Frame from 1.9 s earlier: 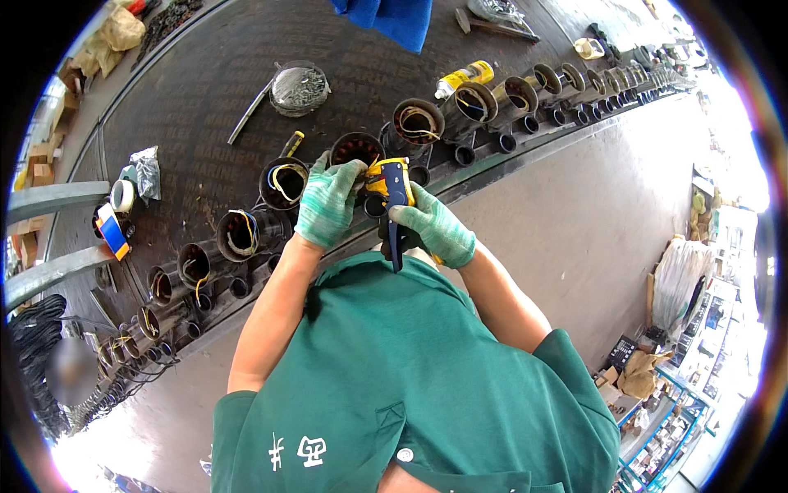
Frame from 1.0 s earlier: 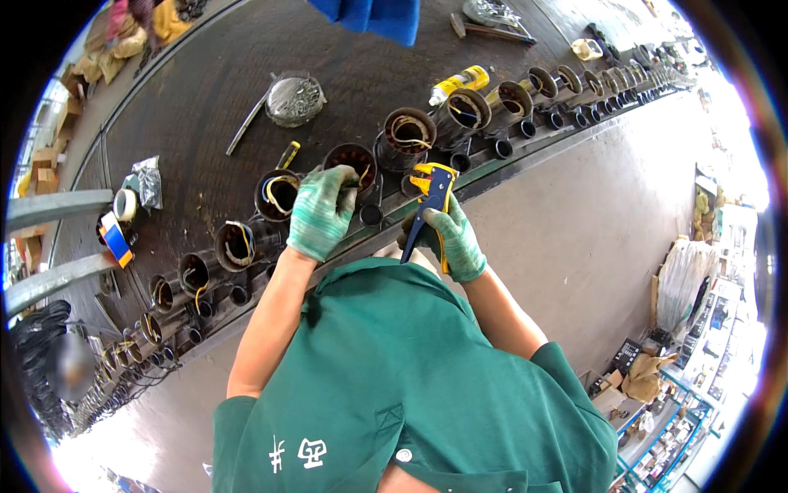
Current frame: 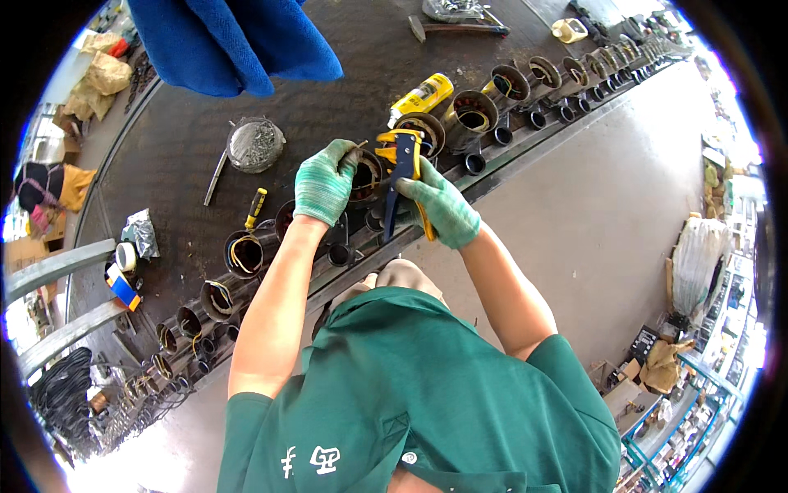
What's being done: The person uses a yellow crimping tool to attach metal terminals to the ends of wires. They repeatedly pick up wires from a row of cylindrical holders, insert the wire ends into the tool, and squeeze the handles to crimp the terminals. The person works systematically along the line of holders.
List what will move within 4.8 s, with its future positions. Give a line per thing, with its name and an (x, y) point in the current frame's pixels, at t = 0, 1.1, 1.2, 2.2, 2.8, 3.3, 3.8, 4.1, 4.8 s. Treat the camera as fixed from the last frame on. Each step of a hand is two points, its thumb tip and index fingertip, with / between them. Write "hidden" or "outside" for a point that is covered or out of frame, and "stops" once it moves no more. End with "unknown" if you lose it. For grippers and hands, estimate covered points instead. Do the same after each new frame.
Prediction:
yellow and blue wire stripping tool: (404, 169) (424, 130) (427, 132) (450, 158) (411, 150) (407, 161) (404, 161) (406, 160) (411, 141)
bunch of thin motor wires: (357, 150) (337, 165) (336, 167) (356, 178) (363, 159) (366, 158) (363, 160) (363, 159) (339, 145)
left hand: (355, 154)/(353, 149) (343, 163)/(334, 153) (343, 168)/(335, 155) (352, 180)/(350, 175) (362, 163)/(359, 153) (365, 166)/(361, 154) (363, 175)/(363, 159) (361, 174)/(363, 159) (344, 156)/(350, 152)
right hand: (399, 186)/(393, 158) (422, 136)/(408, 120) (425, 138)/(410, 124) (449, 168)/(438, 150) (410, 174)/(398, 137) (410, 179)/(390, 150) (408, 175)/(386, 154) (410, 172)/(388, 157) (404, 168)/(389, 138)

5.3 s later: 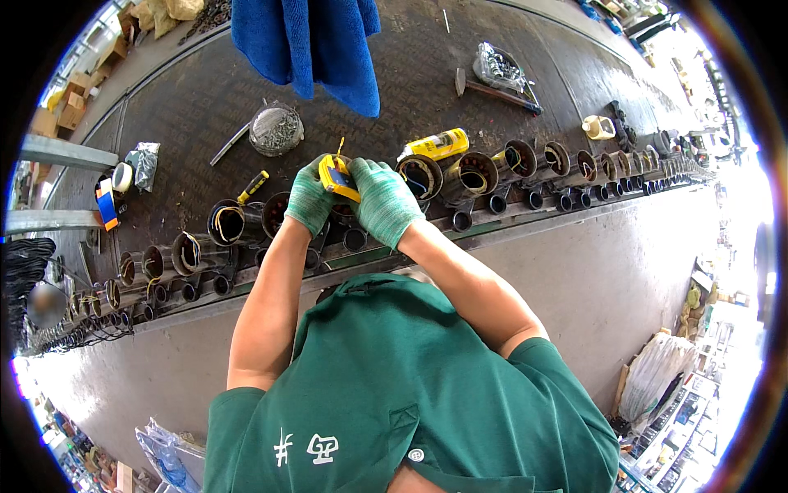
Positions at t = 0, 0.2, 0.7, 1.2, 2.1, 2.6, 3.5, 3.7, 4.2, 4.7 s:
yellow and blue wire stripping tool: (341, 182) (358, 169) (398, 156) (391, 188) (409, 167) (488, 179) (485, 185) (459, 171) (460, 166) (464, 162)
bunch of thin motor wires: (340, 150) (337, 167) (350, 182) (347, 178) (343, 173) hidden hidden hidden (344, 189) (344, 189)
bunch of thin motor wires: (416, 181) (416, 181) (416, 181) (416, 181) (416, 181) (416, 181) (412, 150) (414, 156) (424, 156) (424, 154)
left hand: (341, 170)/(348, 158) (344, 172)/(349, 164) (351, 184)/(357, 170) (351, 179)/(353, 170) (348, 174)/(348, 169) (373, 181)/(383, 163) (410, 152)/(407, 152) (411, 151)/(410, 147) (422, 161)/(422, 155) (423, 163)/(425, 155)
right hand: (356, 192)/(354, 172) (364, 182)/(365, 161) (376, 162)/(382, 149) (397, 179)/(379, 182) (419, 155)/(392, 173) (501, 171)/(467, 175) (488, 192)/(472, 170) (459, 180)/(447, 158) (466, 174)/(450, 155) (466, 169)/(456, 153)

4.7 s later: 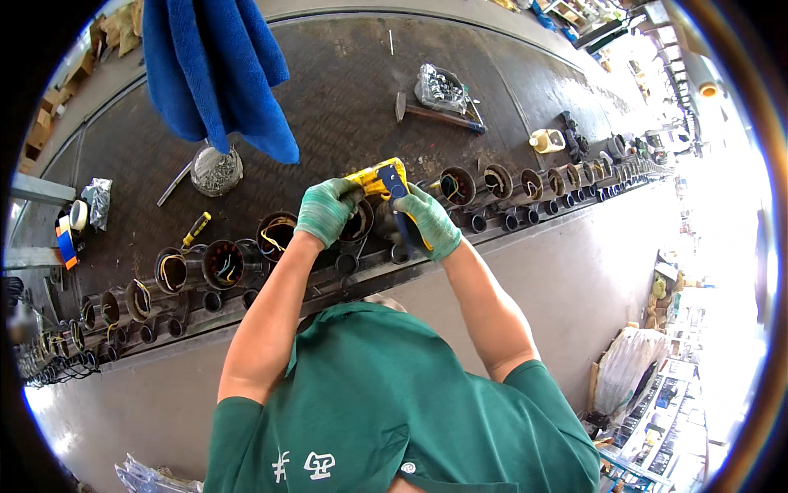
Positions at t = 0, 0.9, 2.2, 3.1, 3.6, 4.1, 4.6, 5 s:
yellow and blue wire stripping tool: (396, 196) (403, 189) (379, 187) (410, 186) (432, 205) (428, 218) (423, 211) (393, 184)
bunch of thin motor wires: (357, 189) (345, 190) (344, 181) (336, 188) (341, 215) (334, 210) (343, 176) (350, 181)
left hand: (357, 198)/(359, 188) (343, 197)/(343, 187) (343, 190)/(341, 180) (341, 192)/(334, 178) (324, 241)/(337, 230) (323, 210)/(329, 206) (343, 183)/(339, 173) (350, 187)/(351, 178)
right hand: (398, 204)/(389, 186) (391, 209)/(393, 175) (379, 195)/(358, 180) (407, 196)/(393, 168) (431, 223)/(415, 193) (424, 229)/(416, 198) (423, 228)/(407, 195) (397, 194)/(382, 173)

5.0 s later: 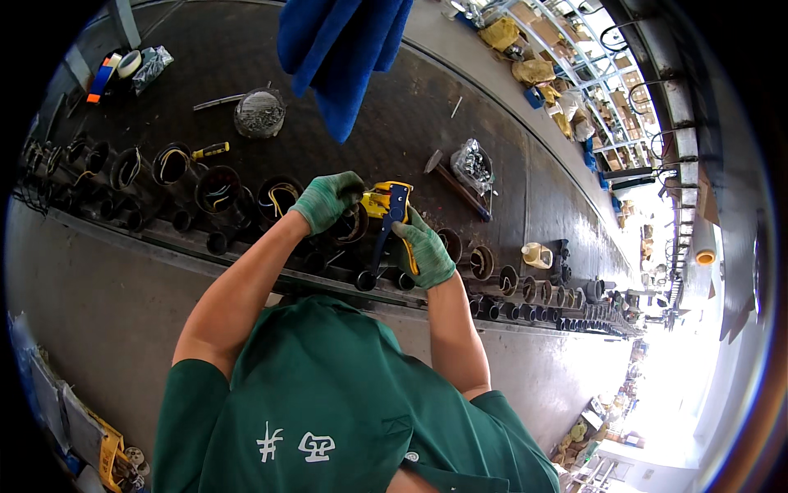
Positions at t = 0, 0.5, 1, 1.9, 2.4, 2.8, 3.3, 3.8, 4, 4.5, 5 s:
yellow and blue wire stripping tool: (395, 216) (390, 213) (393, 205) (461, 257) (462, 267) (455, 265) (441, 275) (431, 287) (430, 288) (438, 292) (435, 284)
bunch of thin motor wires: (362, 192) (362, 191) (356, 192) (336, 214) stops
bunch of thin motor wires: hidden hidden hidden (396, 236) (386, 241) (396, 246) (398, 247) (393, 252) (394, 254) (396, 247) (397, 255)
left hand: (358, 197)/(364, 191) (353, 199)/(363, 192) (354, 194)/(361, 190) (388, 243)/(391, 240) (392, 244)/(393, 239) (403, 255)/(404, 241) (402, 256)/(404, 249) (403, 264)/(402, 258) (401, 263)/(403, 259) (399, 260)/(401, 256) (402, 261)/(409, 259)
right hand: (395, 225)/(391, 202) (390, 220)/(385, 198) (394, 210)/(390, 194) (460, 265)/(459, 247) (458, 272)/(458, 257) (449, 271)/(450, 255) (436, 286)/(437, 263) (434, 296)/(424, 273) (433, 299)/(421, 278) (441, 298)/(431, 280) (431, 297)/(431, 271)

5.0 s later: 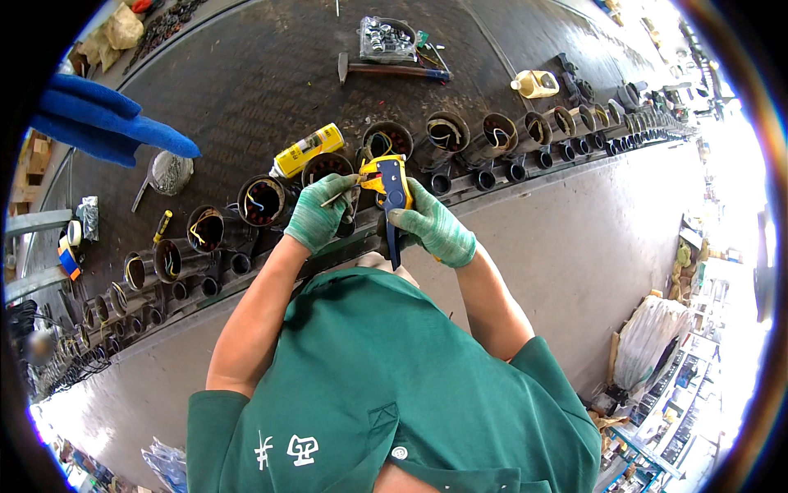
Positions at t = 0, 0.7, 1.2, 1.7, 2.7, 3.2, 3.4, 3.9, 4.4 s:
yellow and blue wire stripping tool: (394, 196) (388, 204) (412, 189) (386, 182) (387, 201) (385, 201) (384, 200) (401, 199) (450, 195)
bunch of thin motor wires: (345, 189) (347, 193) (359, 184) (358, 179) (338, 176) (339, 175) (337, 175) (337, 175) (329, 178)
left hand: (353, 191)/(361, 183) (351, 198)/(359, 189) (356, 193)/(363, 181) (358, 192)/(360, 182) (350, 179)/(348, 185) (351, 178)/(347, 185) (350, 178)/(346, 184) (350, 178)/(346, 185) (366, 143)/(379, 137)
right hand: (391, 216)/(386, 183) (385, 216)/(379, 194) (389, 218)/(389, 181) (370, 201)/(380, 179) (385, 198)/(374, 180) (384, 199)/(373, 187) (382, 198)/(372, 188) (407, 196)/(391, 183) (452, 195)/(440, 180)

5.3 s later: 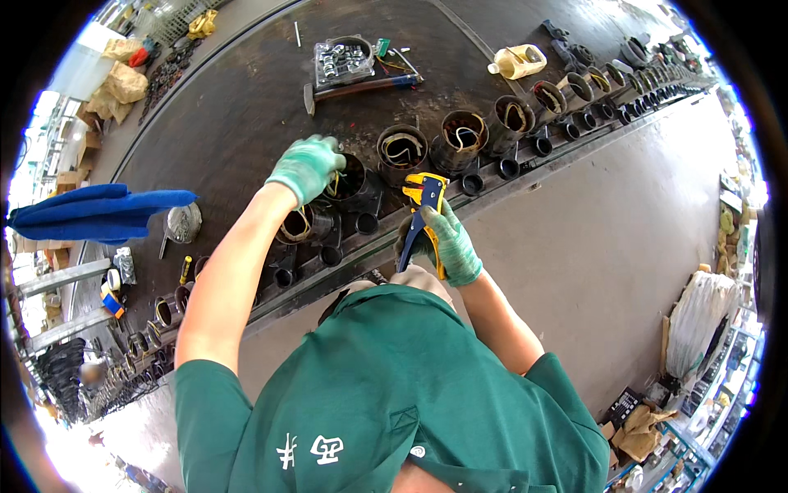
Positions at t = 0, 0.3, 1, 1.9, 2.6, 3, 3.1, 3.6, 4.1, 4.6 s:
yellow and blue wire stripping tool: (427, 208) (417, 214) (411, 181) (360, 142) (367, 137) (392, 124) (397, 129) (389, 140) (368, 148) (367, 146)
bunch of thin motor wires: (336, 180) (335, 175) (325, 173) (331, 153) (331, 152) (340, 168) (343, 169) (338, 170) (334, 159) (333, 159)
left hand: (329, 173)/(338, 167) (338, 169)/(341, 162) (333, 166)/(330, 160) (333, 159)/(331, 146) (336, 156)/(333, 149) (339, 163)/(339, 144) (346, 172)/(344, 152) (342, 167)/(342, 156) (334, 162)/(333, 149) (333, 161)/(330, 150)
right hand: (425, 210)/(411, 201) (414, 212)/(408, 200) (405, 185)/(398, 172) (360, 149)/(349, 142) (361, 138)/(354, 131) (387, 129)/(373, 117) (391, 135)/(378, 121) (387, 149)/(375, 135) (366, 156)/(355, 144) (363, 153)/(355, 144)

